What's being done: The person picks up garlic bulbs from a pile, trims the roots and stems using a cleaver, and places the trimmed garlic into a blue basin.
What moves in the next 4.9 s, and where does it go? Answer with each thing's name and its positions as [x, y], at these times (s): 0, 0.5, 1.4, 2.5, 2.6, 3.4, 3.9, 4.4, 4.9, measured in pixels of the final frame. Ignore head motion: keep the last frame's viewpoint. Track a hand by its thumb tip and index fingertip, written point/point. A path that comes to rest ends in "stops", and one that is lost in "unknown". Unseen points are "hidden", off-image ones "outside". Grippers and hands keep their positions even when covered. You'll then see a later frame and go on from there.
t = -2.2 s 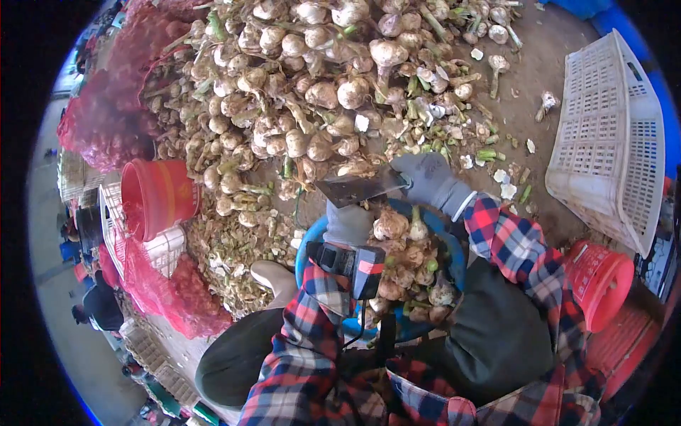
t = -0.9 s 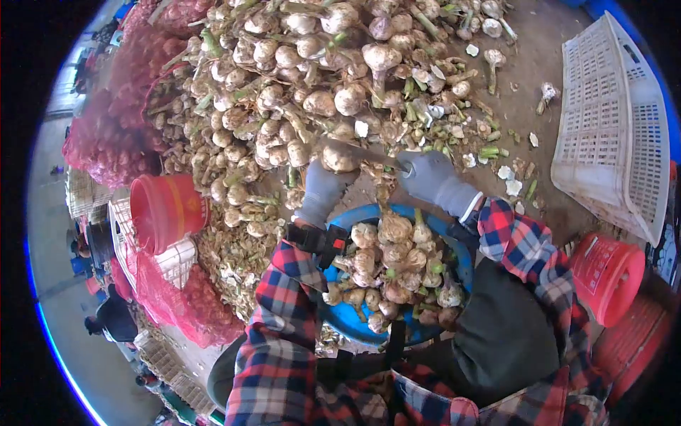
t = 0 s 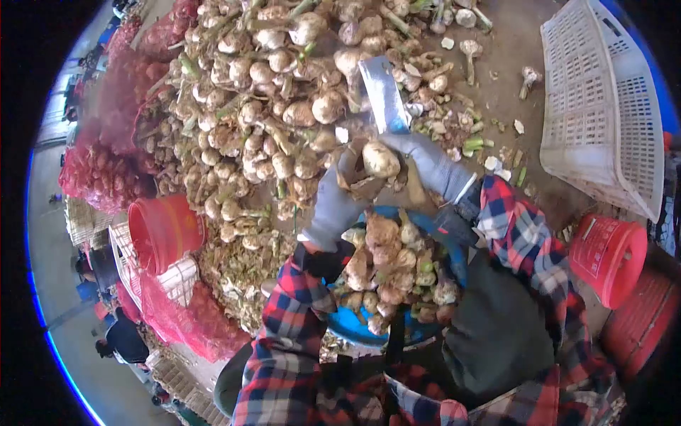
cleaver: [384, 96] [339, 175] [396, 80] [397, 141] [396, 147] [349, 148] [366, 166] [340, 184] hidden
garlic bulb with thin pale stem: [380, 160] [340, 158] [376, 144] [401, 250] stops
garlic bulb: hidden hidden hidden hidden [244, 107] [304, 174] [324, 173] [340, 163] [419, 313]
left hand: [381, 183]/[362, 148] [353, 181]/[352, 168] [352, 169]/[344, 146] [252, 124]/[257, 105] [256, 120]/[258, 104] [300, 162]/[307, 156] [356, 182]/[337, 158] [363, 185]/[360, 172] [291, 180]/[287, 152]
right hand: [385, 133]/[376, 140] [393, 174]/[391, 165] [389, 137]/[383, 136] [423, 173]/[426, 157] [422, 177]/[425, 160] [394, 165]/[393, 158] [405, 174]/[405, 167] [386, 182]/[381, 166] [426, 174]/[426, 163]

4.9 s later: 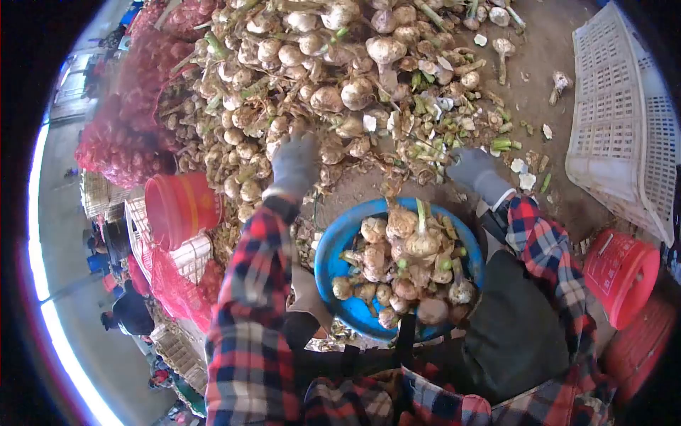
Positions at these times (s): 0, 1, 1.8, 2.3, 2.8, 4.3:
garlic bulb: [299, 128] [355, 173] [356, 169] [376, 266] hidden hidden
garlic bulb: hidden hidden hidden [333, 165] [365, 156] [393, 220]
left hand: [315, 164]/[314, 136] [375, 179]/[365, 157] [394, 189]/[388, 173] [354, 189]/[348, 172] [366, 172]/[360, 153] [406, 202]/[414, 187]
right hand: [452, 170]/[453, 158] [453, 162]/[454, 157] [410, 183]/[405, 166] [466, 162]/[466, 153] [428, 172]/[425, 164] [458, 152]/[461, 144]

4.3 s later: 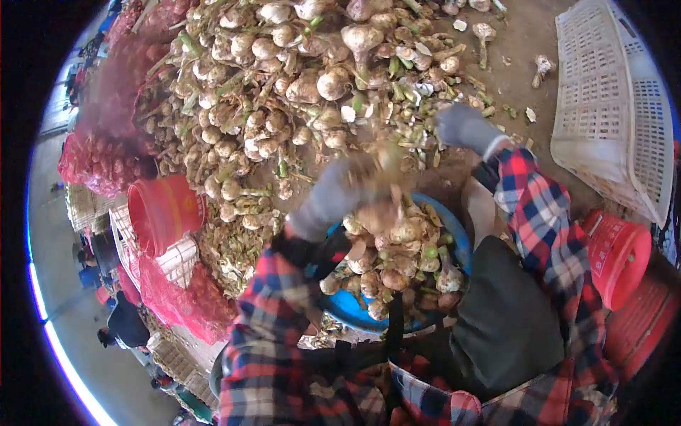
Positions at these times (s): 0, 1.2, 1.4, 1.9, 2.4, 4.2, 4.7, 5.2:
cleaver: hidden hidden [385, 133] [343, 160] hidden [326, 175] [340, 162] [391, 120]
garlic bulb: hidden [349, 177] [332, 146] [344, 141] [384, 285] hidden hidden hidden
white garlic bulb with green stem: hidden hidden hidden hidden hidden [336, 136] [342, 135] [337, 228]
left hand: [387, 191]/[395, 175] [352, 148]/[352, 146] [352, 156]/[346, 143] [374, 167]/[375, 155] [335, 215]/[338, 192] [341, 168]/[334, 154] [366, 174]/[358, 153] [330, 195]/[345, 181]
right hand: [439, 138]/[442, 130] [441, 145]/[442, 137] [425, 150]/[429, 144] [391, 163]/[386, 145] [449, 142]/[452, 133] [383, 168]/[382, 151] [388, 158]/[385, 142] [429, 141]/[433, 133]

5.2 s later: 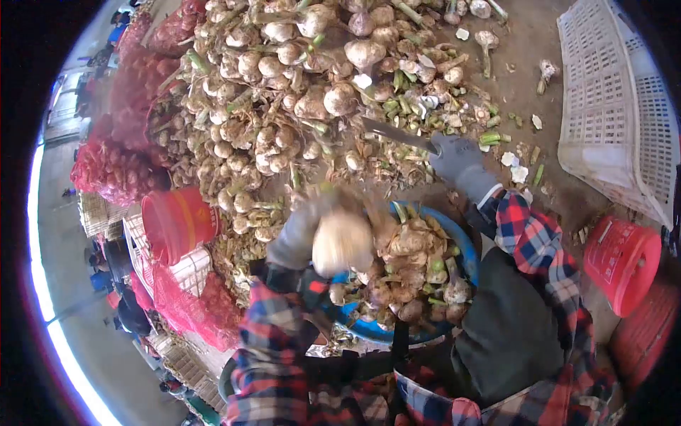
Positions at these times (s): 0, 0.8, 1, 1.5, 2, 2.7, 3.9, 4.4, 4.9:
cleaver: [396, 134] [371, 149] [349, 165] [364, 145] [334, 174] [407, 74] [343, 180] [359, 165] [373, 152]
white garlic bulb with green stem: [343, 243] [340, 281] stops
garlic bulb: hidden [342, 154] [341, 178] [349, 167] [339, 158] [392, 138] [352, 157] hidden hidden
round garlic bulb with green stem: [340, 100] [340, 100] [340, 100] [340, 100] [340, 100] [340, 100] [340, 100] [340, 100] [331, 150]
left hand: [334, 212]/[349, 198] [362, 162]/[358, 149] [350, 174]/[351, 162] [342, 187]/[349, 165] [326, 183]/[344, 169] [381, 160]/[378, 139] [362, 171]/[353, 157] [339, 123]/[324, 105] [312, 157]/[328, 139]
right hand: [434, 154]/[438, 146] [417, 163]/[416, 158] [399, 171]/[397, 161] [411, 166]/[403, 152] [390, 174]/[387, 163] [402, 135]/[400, 127] [401, 169]/[395, 157] [449, 154]/[454, 140] [447, 161]/[453, 149]

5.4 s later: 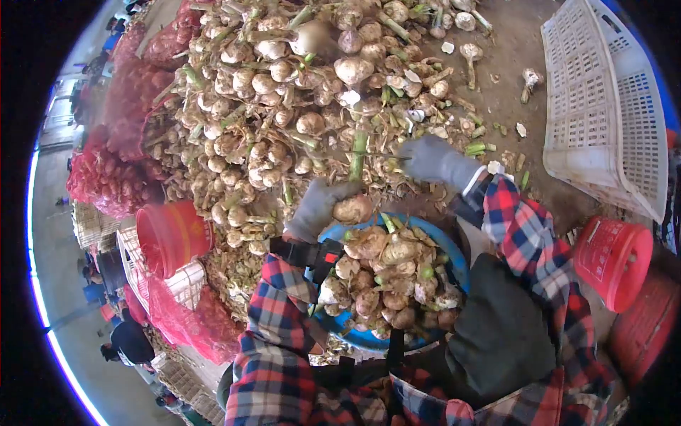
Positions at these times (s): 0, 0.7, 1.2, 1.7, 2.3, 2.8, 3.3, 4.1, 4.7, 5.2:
cleaver: [375, 154] [328, 198] [412, 124] [395, 141] [368, 150] [343, 158] [350, 180] [367, 105] [430, 134] [440, 117]
round garlic bulb with green stem: [353, 209] [334, 170] [323, 198] [339, 231] hidden hidden hidden hidden hidden hidden
small garlic bulb: hidden hidden hidden hidden [289, 160] [342, 170] [346, 185] [380, 165] hidden hidden
left hand: [350, 201]/[361, 190] [360, 194]/[353, 184] [350, 208]/[343, 191] [344, 219]/[356, 212] [289, 152]/[298, 151] [356, 186]/[350, 171] [371, 197]/[366, 184] [393, 173]/[390, 157] [362, 110]/[354, 113] [376, 91]/[383, 91]
right hand: [411, 163]/[407, 154] [375, 193]/[373, 181] [444, 151]/[441, 144] [431, 161]/[433, 155] [431, 166]/[436, 155] [388, 178]/[389, 169] [393, 182]/[392, 174] [387, 158]/[385, 147] [448, 163]/[456, 159] [451, 159]/[456, 161]

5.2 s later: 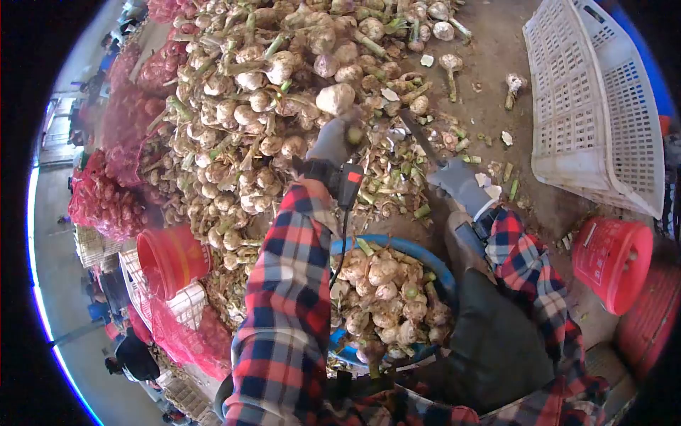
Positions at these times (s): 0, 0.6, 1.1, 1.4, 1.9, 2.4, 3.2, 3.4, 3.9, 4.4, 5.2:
cleaver: [418, 134] [397, 150] [376, 166] [342, 188] [371, 171] [382, 163] [368, 114] [326, 165] hidden hidden hidden
large garlic bulb with thick stem: [335, 99] [365, 178] [350, 218] [337, 206] [325, 213] [303, 227] [340, 202] [331, 230] hidden hidden hidden
left hand: [351, 115]/[359, 114] [367, 202]/[356, 179] [364, 217]/[372, 201] [352, 214]/[343, 193] [346, 221]/[329, 198] [319, 223]/[309, 205] [335, 221]/[328, 200] [336, 220]/[337, 203] [301, 218]/[297, 209] [299, 206]/[295, 202] [317, 147]/[313, 128]
right hand: [431, 177]/[438, 178] [403, 198]/[408, 181] [417, 186]/[414, 179] [398, 207]/[394, 198] [415, 192]/[411, 184] [418, 188]/[417, 177] [362, 187]/[355, 177] [358, 200]/[351, 183] [421, 176]/[422, 171] [419, 202]/[418, 191] [422, 210]/[427, 201]

